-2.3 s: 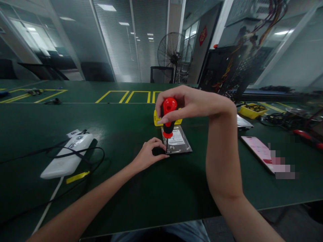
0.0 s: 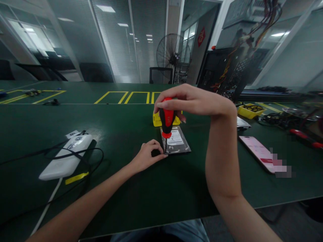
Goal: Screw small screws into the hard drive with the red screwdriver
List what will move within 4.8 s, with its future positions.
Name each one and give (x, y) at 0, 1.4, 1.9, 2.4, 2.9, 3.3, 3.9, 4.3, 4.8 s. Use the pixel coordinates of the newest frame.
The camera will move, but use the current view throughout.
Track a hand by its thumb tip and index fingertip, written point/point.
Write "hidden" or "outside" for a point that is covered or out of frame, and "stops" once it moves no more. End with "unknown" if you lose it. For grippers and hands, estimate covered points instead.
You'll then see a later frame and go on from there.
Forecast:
small hard drive with white label: (175, 140) (176, 140) (176, 140) (176, 137) (177, 133) stops
left hand: (166, 156)/(163, 155) (167, 156)/(164, 156) (170, 157)/(163, 155) (171, 150)/(163, 151) (175, 146)/(166, 148) (174, 145)/(166, 146) stops
right hand: (161, 108)/(157, 116) (156, 110)/(162, 117) (153, 110)/(147, 115) (151, 106)/(152, 112) (155, 102)/(157, 106) (167, 98)/(162, 94) (167, 103)/(162, 99) (167, 98)/(164, 99) (166, 103)/(165, 101)

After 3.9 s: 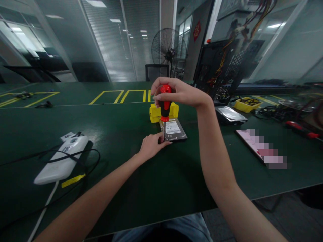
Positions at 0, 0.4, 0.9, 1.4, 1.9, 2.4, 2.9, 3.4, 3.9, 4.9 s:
right hand: (159, 100)/(154, 95) (159, 94)/(156, 96) (157, 100)/(157, 98) (155, 93)/(151, 96) (156, 91)/(151, 97) (151, 93)/(153, 98) (153, 80)/(155, 99) (151, 88)/(150, 98) (153, 87)/(154, 97) (152, 85)/(148, 88)

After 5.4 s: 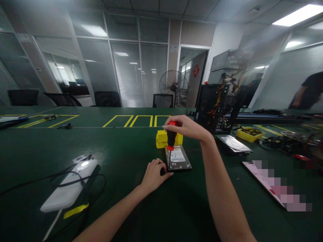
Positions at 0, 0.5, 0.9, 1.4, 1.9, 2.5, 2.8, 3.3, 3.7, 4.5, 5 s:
right hand: (165, 128)/(165, 131) (164, 127)/(163, 130) (169, 120)/(164, 131) (166, 125)/(164, 132) (165, 125)/(162, 130) (162, 129)/(166, 137) (168, 123)/(166, 137) (165, 129)/(163, 137) (161, 131)/(156, 133) (163, 123)/(158, 130) (165, 127)/(158, 132)

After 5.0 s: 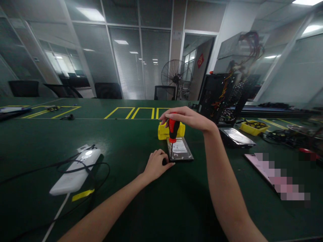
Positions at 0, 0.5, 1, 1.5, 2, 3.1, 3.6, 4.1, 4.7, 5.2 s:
right hand: (169, 116)/(161, 121) (168, 112)/(165, 124) (166, 119)/(164, 123) (168, 116)/(164, 121) (167, 114)/(164, 122) (166, 116)/(160, 115) (166, 112)/(165, 122) (168, 114)/(162, 114) (166, 117)/(159, 119) (168, 117)/(159, 115)

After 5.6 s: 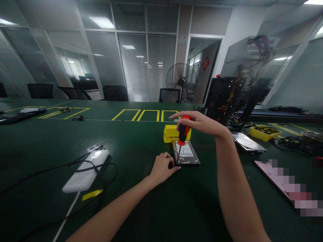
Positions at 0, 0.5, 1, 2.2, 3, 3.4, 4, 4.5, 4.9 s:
right hand: (178, 121)/(169, 119) (177, 123)/(168, 114) (178, 122)/(169, 117) (175, 129)/(170, 113) (175, 121)/(172, 125) (175, 122)/(171, 123) (174, 123)/(174, 125) (173, 123)/(175, 126) (173, 122)/(172, 128)

